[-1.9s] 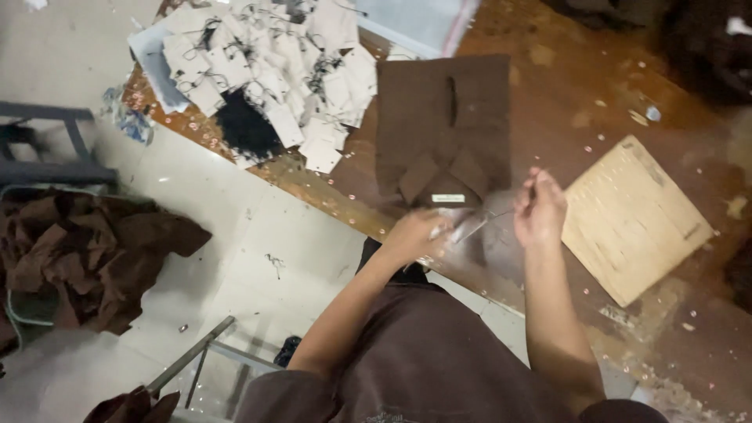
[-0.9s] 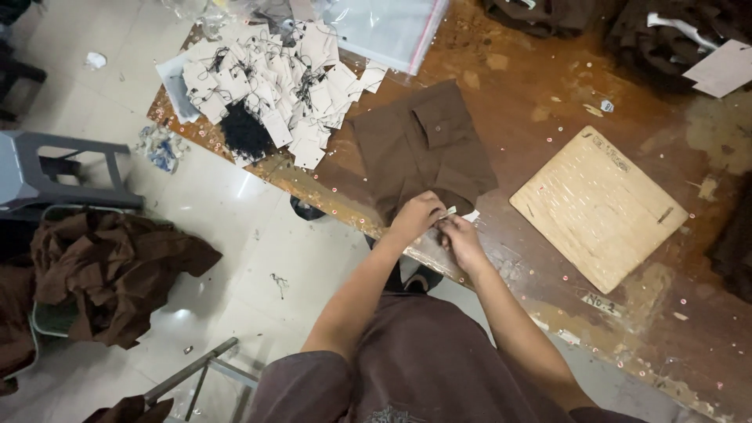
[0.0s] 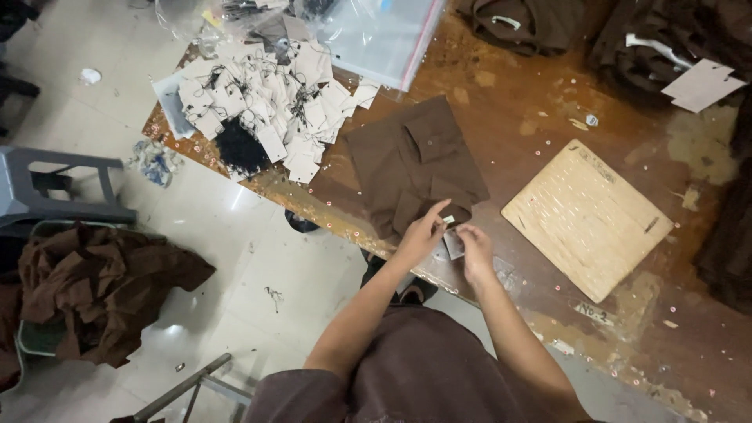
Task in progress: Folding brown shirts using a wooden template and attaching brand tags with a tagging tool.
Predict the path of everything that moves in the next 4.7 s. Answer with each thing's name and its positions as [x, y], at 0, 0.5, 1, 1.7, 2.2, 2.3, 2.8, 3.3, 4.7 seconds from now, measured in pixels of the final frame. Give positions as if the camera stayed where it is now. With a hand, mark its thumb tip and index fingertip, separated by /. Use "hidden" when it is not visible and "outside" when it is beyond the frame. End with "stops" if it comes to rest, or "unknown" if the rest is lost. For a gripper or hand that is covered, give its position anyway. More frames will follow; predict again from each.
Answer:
folded brown shirt: [416, 167] [416, 167] [416, 167] [416, 167] [450, 202] [481, 223] outside outside outside
white brand tag with string: [452, 244] [450, 247] [449, 239] [405, 171] [455, 198] [491, 214] outside outside hidden
left hand: [444, 229]/[450, 203] [446, 228]/[448, 198] [437, 221]/[432, 207] [386, 186]/[361, 175] [453, 197]/[429, 175] [492, 207]/[473, 181] outside [665, 286]/[680, 262] outside
right hand: [461, 230]/[457, 229] [452, 226]/[449, 226] [445, 241]/[463, 233] [443, 188]/[455, 179] [499, 188]/[503, 188] [540, 212]/[544, 211] outside outside outside

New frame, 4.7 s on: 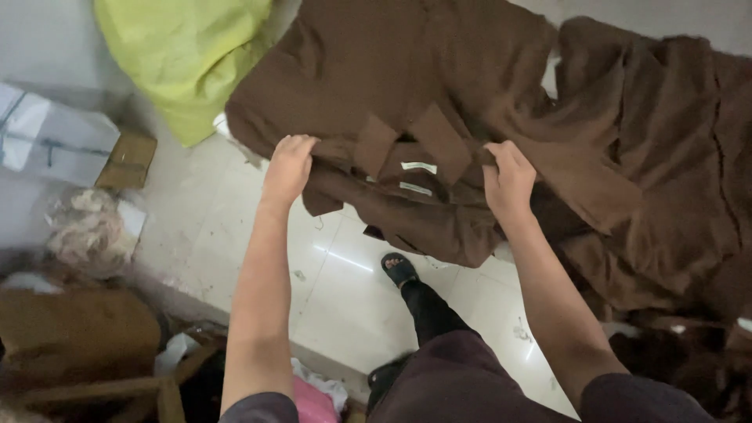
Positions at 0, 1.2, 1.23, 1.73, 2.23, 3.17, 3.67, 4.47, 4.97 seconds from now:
brown collared shirt: [405, 94] outside outside outside outside outside outside outside outside
left hand: [306, 154]/[314, 141] outside outside outside outside outside outside outside outside
right hand: [489, 166]/[486, 152] outside outside outside outside unknown

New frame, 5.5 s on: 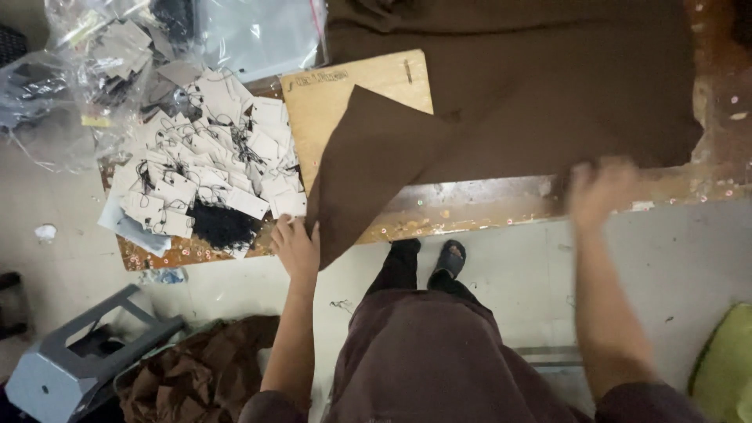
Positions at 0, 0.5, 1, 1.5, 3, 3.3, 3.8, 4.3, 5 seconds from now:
brown collared shirt: [505, 106] [521, 72] [516, 69] [513, 60] [466, 102] [459, 99] [514, 103] [523, 120] [487, 129]
left hand: [320, 223]/[301, 217] [387, 128]/[380, 113] [366, 114]/[358, 111] outside [376, 136]/[382, 141] [357, 162]/[349, 149] [514, 122]/[503, 104] [678, 174]/[667, 136] [549, 169]/[534, 174]
right hand: [581, 162]/[601, 157] [466, 29]/[464, 30] [672, 57]/[663, 32] outside [407, 35]/[412, 21] [372, 67]/[378, 42] [679, 76]/[690, 47] [667, 62]/[681, 26] [615, 109]/[588, 107]

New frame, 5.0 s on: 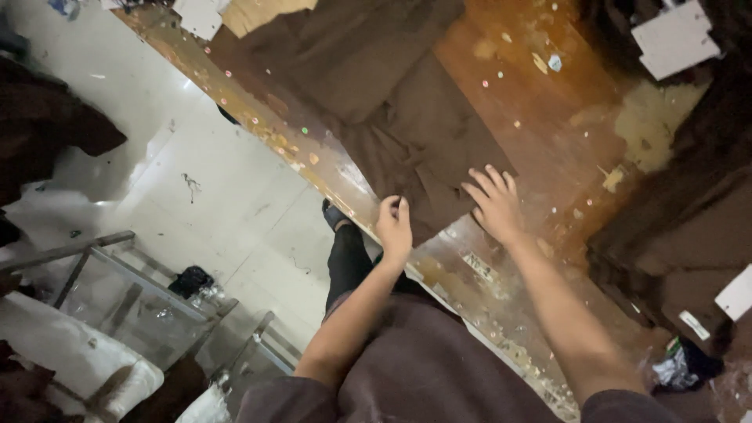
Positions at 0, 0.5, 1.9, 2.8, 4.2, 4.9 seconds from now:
brown collared shirt: [394, 123] [332, 40] [328, 63] [302, 23] stops
wooden folding board: [261, 12] [261, 12] [399, 161] [498, 151] stops
white brand tag with string: hidden hidden hidden hidden [276, 99] [323, 136]
left hand: [404, 199]/[395, 197] [293, 65]/[303, 74] [297, 139]/[284, 128] [253, 50]/[247, 48] [258, 70]/[263, 63] [319, 117]/[319, 109]
right hand: [479, 204]/[467, 184] outside/[334, 3] [384, 164]/[384, 175] [320, 29]/[349, 3] [297, 100]/[300, 102] [320, 112]/[327, 102]

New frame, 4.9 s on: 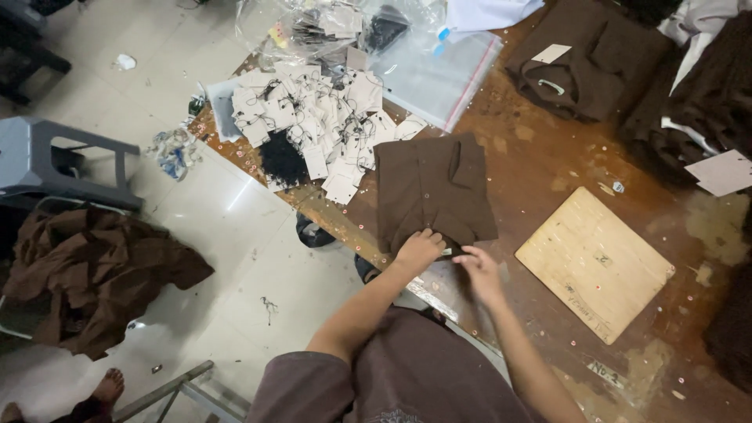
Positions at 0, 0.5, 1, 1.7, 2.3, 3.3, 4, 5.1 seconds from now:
white brand tag with string: [466, 274] [486, 288] hidden hidden [445, 277] [438, 273] [436, 270] [466, 204]
left hand: [438, 252]/[438, 246] [442, 244]/[454, 240] [437, 222]/[437, 225] [443, 242]/[444, 219] [445, 251]/[456, 230] [445, 248]/[450, 237] [434, 233]/[435, 210] [446, 218]/[449, 204]
right hand: [464, 257]/[464, 247] [445, 254]/[446, 254] [448, 280]/[447, 268] [455, 275]/[457, 272] [448, 254]/[451, 250] [446, 251]/[446, 248] [433, 278]/[446, 269] [488, 225]/[494, 209]

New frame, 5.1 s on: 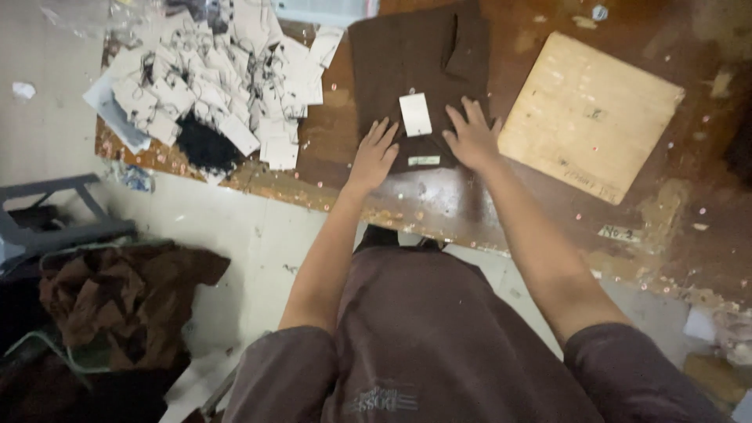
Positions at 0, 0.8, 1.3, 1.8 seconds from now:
brown collared shirt: [421, 85] [444, 137] outside outside
white brand tag with string: [415, 115] [445, 165] outside outside
left hand: [397, 142]/[397, 123] [450, 157]/[413, 127] outside outside
right hand: [447, 131]/[449, 108] [489, 132]/[500, 126] outside outside

